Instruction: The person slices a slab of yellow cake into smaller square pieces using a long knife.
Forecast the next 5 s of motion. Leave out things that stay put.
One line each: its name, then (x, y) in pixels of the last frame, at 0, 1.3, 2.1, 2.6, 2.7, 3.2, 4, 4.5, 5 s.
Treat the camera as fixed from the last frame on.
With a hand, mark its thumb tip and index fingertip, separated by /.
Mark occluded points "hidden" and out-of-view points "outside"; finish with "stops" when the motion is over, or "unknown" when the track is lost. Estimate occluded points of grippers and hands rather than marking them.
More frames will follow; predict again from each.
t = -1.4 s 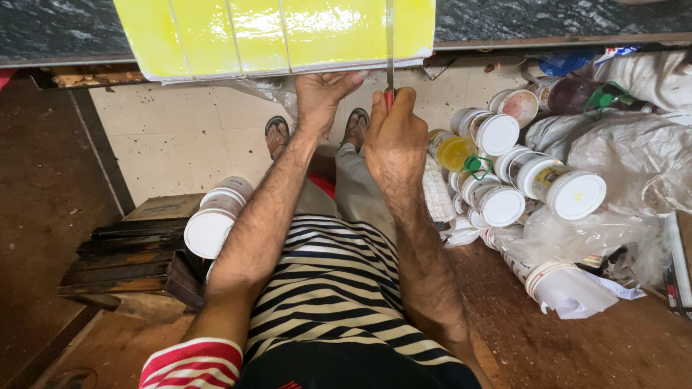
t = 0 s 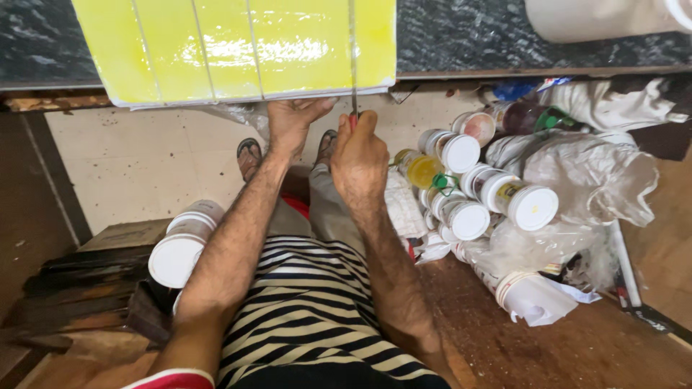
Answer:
yellow glazed cake slab on a board: (238, 48) (226, 65) (233, 79) (226, 74) (225, 72) (225, 60) outside (262, 38) (264, 42)
long knife with red handle: (353, 59) (347, 92) (344, 106) (338, 104) (338, 107) (343, 175) (362, 46) (310, 61) (311, 62)
left hand: (330, 102)/(321, 81) (322, 101)/(314, 81) (323, 101)/(315, 83) (319, 100)/(312, 80) (318, 100)/(307, 78) (317, 99)/(305, 74) (297, 99)/(293, 81) (297, 102)/(286, 77) (298, 101)/(288, 76)
right hand: (342, 118)/(357, 122) (343, 167)/(362, 171) (336, 155)/(352, 157) (329, 127)/(345, 129) (329, 137)/(345, 139) (341, 256)/(354, 256) (338, 161)/(348, 166) (300, 129)/(319, 138) (303, 122)/(320, 132)

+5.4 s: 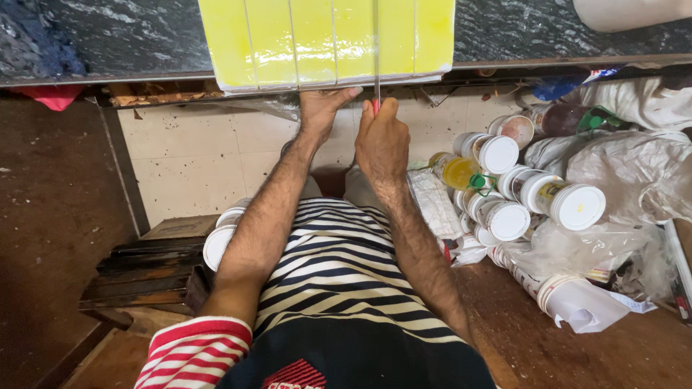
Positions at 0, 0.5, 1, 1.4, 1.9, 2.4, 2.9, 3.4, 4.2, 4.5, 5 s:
yellow glazed cake slab on a board: (328, 42) (327, 42) (327, 42) (324, 39) (316, 28) (315, 36) (318, 51) (319, 56) (320, 58) (319, 53) (317, 64)
long knife with red handle: (376, 52) (376, 53) (377, 52) (374, 48) (377, 35) (376, 57) (375, 75) (375, 89) (371, 84) (370, 88) (373, 121)
right hand: (364, 104)/(377, 114) (365, 102)/(378, 112) (365, 101)/(379, 111) (364, 102)/(379, 110) (367, 98)/(383, 106) (370, 133)/(385, 141) (367, 116)/(382, 124) (367, 133)/(380, 137) (360, 99)/(374, 104) (361, 108)/(374, 112) (368, 171)/(380, 173)

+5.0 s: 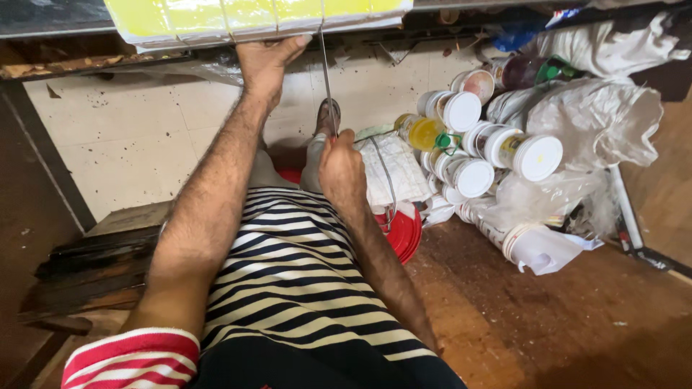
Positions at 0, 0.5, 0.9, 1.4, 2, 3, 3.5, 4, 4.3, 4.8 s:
yellow glazed cake slab on a board: (257, 18) (197, 37) outside outside outside outside outside outside stops
long knife with red handle: (327, 84) (336, 146) (417, 250) (578, 143) outside outside outside outside outside outside
left hand: (303, 39)/(291, 20) (302, 46)/(290, 31) (326, 48)/(319, 29) (305, 85)/(312, 61) (261, 106)/(239, 52) (261, 55)/(257, 26) (242, 45)/(238, 15) stops
right hand: (326, 140)/(340, 141) (350, 248)/(361, 248) (382, 310)/(395, 316) (442, 250)/(458, 252) (458, 190)/(468, 189) (279, 60)/(295, 71) (241, 32)/(259, 43) (241, 29)/(257, 40) (240, 29)/(258, 38) (264, 25)/(280, 37)

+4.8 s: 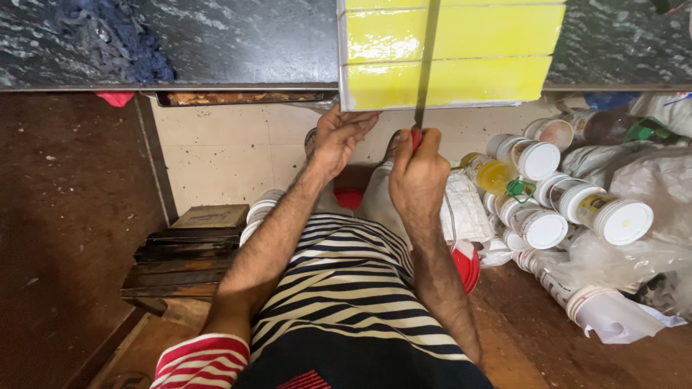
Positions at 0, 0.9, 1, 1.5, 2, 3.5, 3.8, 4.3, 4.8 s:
yellow glazed cake slab on a board: (448, 52) (441, 55) (441, 55) (430, 52) (427, 50) (440, 18) (431, 8) (437, 15) (439, 19)
long knife with red handle: (427, 65) (430, 67) (431, 67) (461, 64) (461, 60) (457, 12) outside outside outside
left hand: (362, 125)/(366, 101) (359, 127)/(360, 98) (359, 128)/(360, 97) (352, 129)/(352, 97) (352, 129)/(348, 96) (357, 121)/(355, 94) (358, 114)/(357, 93) (360, 116)/(360, 103) (360, 118)/(360, 104)
right hand: (404, 132)/(414, 141) (413, 128)/(423, 136) (415, 128)/(425, 136) (440, 128)/(449, 138) (442, 126)/(451, 136) (428, 108)/(433, 111) (374, 73)/(387, 84) (361, 47)/(375, 68) (365, 42)/(378, 62)

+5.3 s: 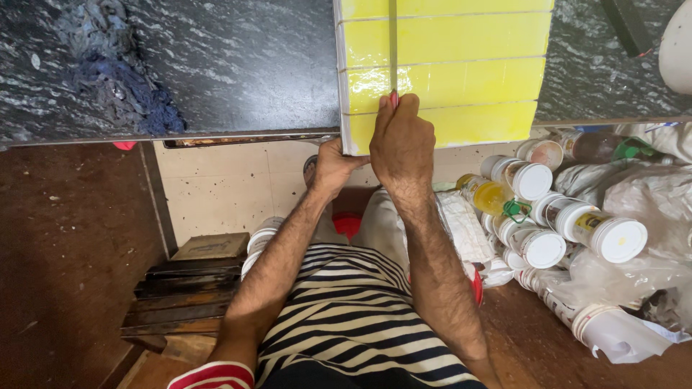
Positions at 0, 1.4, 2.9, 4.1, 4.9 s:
yellow glazed cake slab on a board: (441, 69) (441, 74) (436, 107) (433, 133) (439, 129)
long knife with red handle: (393, 45) (394, 51) (392, 110) (390, 164) (387, 159)
right hand: (383, 98)/(394, 114) (383, 95)/(396, 109) (380, 151)/(398, 158) (378, 198)/(392, 203) (379, 172)/(392, 177)

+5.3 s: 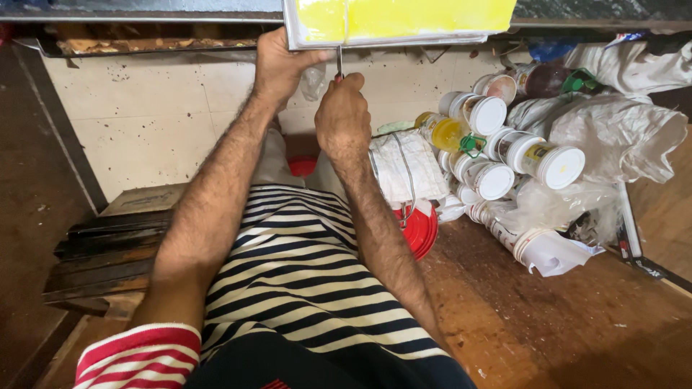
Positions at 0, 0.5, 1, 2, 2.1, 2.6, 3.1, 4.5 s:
yellow glazed cake slab on a board: (398, 22) (394, 29) (366, 36) outside outside outside outside outside
long knife with red handle: (339, 59) (339, 95) (343, 133) (465, 2) outside outside outside outside
left hand: (329, 54)/(325, 37) (327, 53)/(325, 35) (328, 54)/(325, 38) (327, 56)/(306, 71) (325, 57)/(325, 45) (328, 42)/(316, 12) (326, 46)/(317, 18) (332, 49)/(320, 22)
right hand: (332, 82)/(345, 91) (334, 150)/(353, 148) (344, 225)/(354, 228) (413, 150)/(420, 149) (395, 67)/(404, 75) outside outside outside

